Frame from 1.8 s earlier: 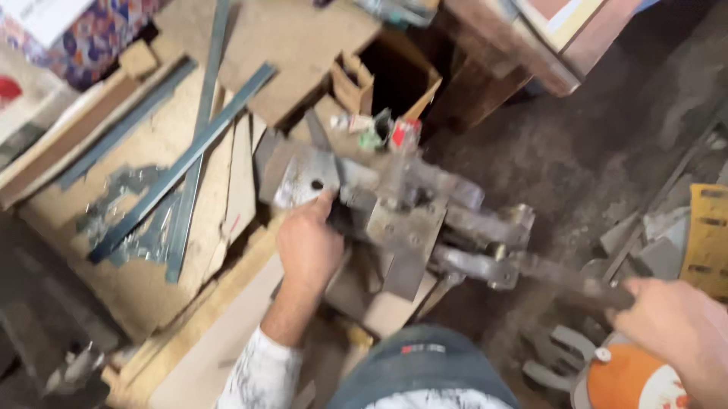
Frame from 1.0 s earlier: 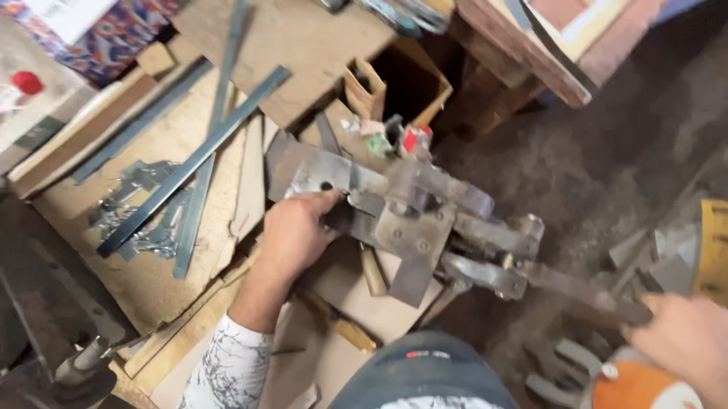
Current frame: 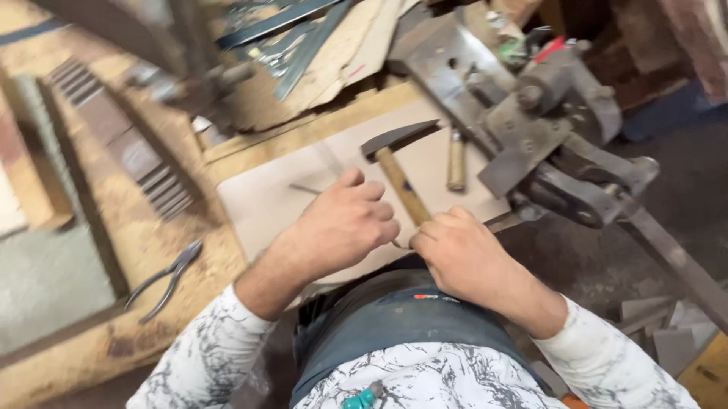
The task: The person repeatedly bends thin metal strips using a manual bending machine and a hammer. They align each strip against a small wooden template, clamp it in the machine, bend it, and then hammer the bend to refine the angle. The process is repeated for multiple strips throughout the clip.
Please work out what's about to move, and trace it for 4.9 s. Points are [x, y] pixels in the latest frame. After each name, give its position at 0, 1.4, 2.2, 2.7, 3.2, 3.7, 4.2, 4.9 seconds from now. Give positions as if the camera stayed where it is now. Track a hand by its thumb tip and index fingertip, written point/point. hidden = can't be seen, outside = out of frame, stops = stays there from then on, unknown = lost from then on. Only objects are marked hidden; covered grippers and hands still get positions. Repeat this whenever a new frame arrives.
bent blue steel strip: [338, 168] [363, 170] [327, 162] [572, 150] [586, 217] [583, 222] [580, 217] [583, 208]
wooden-handled hammer: [399, 182] [399, 182] [379, 177] [498, 302] [690, 295] [695, 246] [688, 245] [663, 239]
small pale wooden template: hidden [341, 250] [312, 235] stops
left hand: [378, 238]/[379, 235] [332, 245]/[331, 231] [306, 258]/[308, 231] [476, 236]/[489, 217] [571, 238]/[567, 241] [573, 239]/[569, 242] [570, 236]/[564, 238] [563, 239]/[558, 242]
right hand: [423, 256]/[412, 241] [331, 281]/[349, 242] [387, 204]/[391, 180] [469, 314]/[480, 299] [619, 322]/[666, 296] [625, 292]/[655, 251] [622, 294]/[653, 254] [611, 291]/[637, 249]

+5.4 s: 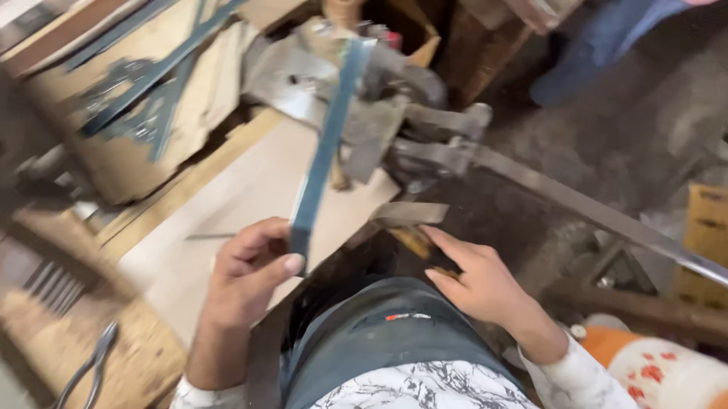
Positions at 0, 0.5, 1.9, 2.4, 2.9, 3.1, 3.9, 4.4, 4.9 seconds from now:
bent blue steel strip: [325, 153] [186, 258] [234, 201] [229, 166] [310, 66] [310, 63] [323, 71] [308, 64] [283, 62]
wooden-handled hammer: [414, 239] [279, 213] [266, 215] stops
small pale wooden template: [233, 281] [233, 281] [225, 293] [225, 280] stops
long steel lever of the bending machine: [603, 216] [603, 216] [603, 216] [603, 216] [542, 221] [560, 228] [559, 237] [559, 225] [506, 195]
left hand: [293, 261]/[294, 231] [201, 321]/[198, 309] [238, 282]/[243, 270] [248, 250]/[240, 235] [283, 134]/[290, 122] [288, 127]/[295, 115] [285, 123]/[297, 109] [290, 127]/[295, 113] [276, 145]/[278, 134]
right hand: [430, 274]/[428, 225] [306, 232]/[305, 206] [237, 321]/[234, 284] [297, 275]/[301, 235] [520, 234]/[549, 226] [547, 249]/[575, 235] [543, 250]/[573, 253] [543, 243]/[570, 239] [483, 212]/[507, 185]

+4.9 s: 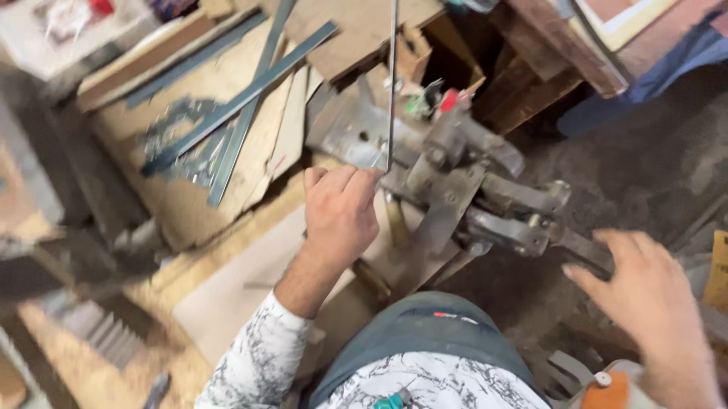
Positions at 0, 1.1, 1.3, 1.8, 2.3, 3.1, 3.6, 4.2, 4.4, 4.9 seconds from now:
bent blue steel strip: [391, 102] [269, 257] [272, 258] [287, 249] [235, 312] [342, 204] [379, 131] [390, 116] [393, 114] [368, 163]
small pale wooden template: [315, 336] [276, 334] [276, 336] [289, 334] [315, 332] [313, 309] stops
long steel lever of the bending machine: [603, 259] hidden hidden hidden hidden [627, 299] [644, 278] [643, 270] [645, 264] [597, 280]
left hand: [370, 186]/[377, 177] [254, 332]/[271, 299] [256, 329]/[273, 295] [278, 314]/[287, 295] [275, 336]/[260, 332] [332, 226]/[347, 215] [366, 141]/[376, 130] [369, 141]/[384, 126] [373, 144]/[385, 125] [346, 182]/[366, 166]
right hand: [569, 268]/[596, 242] [281, 361]/[289, 333] [280, 366]/[290, 333] [294, 365]/[292, 337] [339, 334]/[320, 326] [600, 279]/[640, 260] [625, 290]/[657, 280] [621, 292]/[653, 291] [613, 283]/[644, 280] [598, 256]/[638, 223]

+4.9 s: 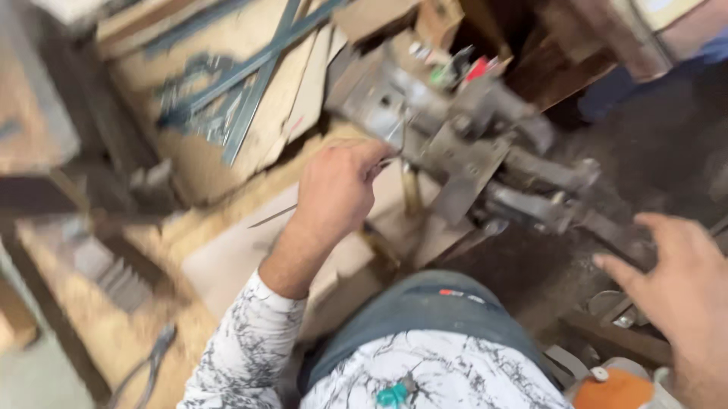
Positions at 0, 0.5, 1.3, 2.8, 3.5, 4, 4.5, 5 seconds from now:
bent blue steel strip: [387, 157] [230, 304] [248, 278] [344, 302] [542, 249] [540, 231] [544, 226] [531, 241]
wooden-handled hammer: [379, 247] [379, 247] [379, 247] [363, 212] [609, 323] [574, 280] [564, 275] [575, 276]
small pale wooden template: [320, 301] [320, 301] [316, 309] hidden [283, 307] stops
left hand: [364, 174]/[385, 159] [296, 332]/[306, 320] [300, 315]/[295, 306] [321, 335]/[327, 314] [516, 269]/[518, 259] [518, 259]/[518, 254] stops
right hand: [601, 259]/[639, 228] [361, 314]/[339, 282] [346, 307]/[325, 295] [376, 248]/[375, 232] [588, 342]/[617, 308] [591, 315]/[602, 281] [591, 315]/[596, 281] [596, 321]/[604, 280]

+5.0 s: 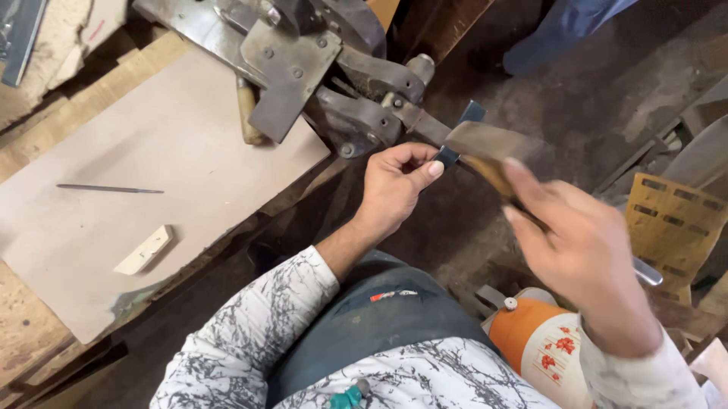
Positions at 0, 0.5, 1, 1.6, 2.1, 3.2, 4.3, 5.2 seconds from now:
bent blue steel strip: [452, 145] [362, 151] [106, 315] [105, 242] [136, 234] [163, 187] [212, 141] [223, 27]
wooden-handled hammer: [494, 173] [460, 216] [256, 160] [287, 164] stops
small pale wooden template: [143, 250] [143, 250] [143, 250] [172, 261] [185, 275] [251, 245] [240, 251] [224, 244]
left hand: [440, 165]/[440, 161] [340, 210]/[335, 189] [188, 313]/[203, 297] [193, 264]/[178, 253] [186, 278]/[153, 269] [227, 249]/[216, 237] [238, 251]/[228, 235] [236, 121]/[228, 104]
right hand: [512, 214]/[514, 164] [448, 256]/[469, 196] [268, 188]/[252, 146] [236, 234]/[206, 224] [244, 263]/[231, 250] [261, 247]/[266, 221] [250, 286]/[258, 260] [493, 148]/[528, 104]

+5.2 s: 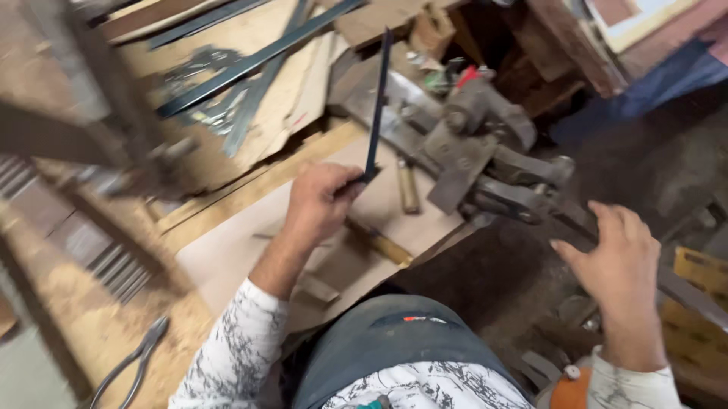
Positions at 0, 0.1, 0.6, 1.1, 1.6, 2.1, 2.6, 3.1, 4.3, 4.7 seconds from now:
bent blue steel strip: [377, 119] [398, 87] [416, 96] [416, 87] [415, 75] [397, 89] [280, 220] [275, 238] [232, 269] [344, 237]
small pale wooden template: [316, 287] [316, 287] [316, 287] [316, 287] [316, 287] [316, 287] [324, 275] [277, 322] [318, 294] [326, 274]
long steel lever of the bending machine: [589, 227] [621, 248] [616, 254] [610, 252] [607, 247] [612, 265] stops
left hand: [363, 184]/[362, 171] [377, 154]/[378, 142] [382, 119]/[393, 115] [384, 110]/[394, 107] [394, 105]/[404, 98] [367, 186]/[367, 174] [259, 293]/[268, 269] [247, 320]/[263, 284] [292, 299]/[293, 290] [327, 249]/[332, 239]
right hand: [555, 242]/[589, 214] [574, 256]/[606, 240] [594, 270]/[615, 266] [594, 259]/[602, 258] [588, 259]/[600, 255] [481, 236]/[490, 211] [328, 299]/[329, 276] [283, 359]/[282, 311] [355, 284]/[327, 279] [525, 237]/[550, 208]

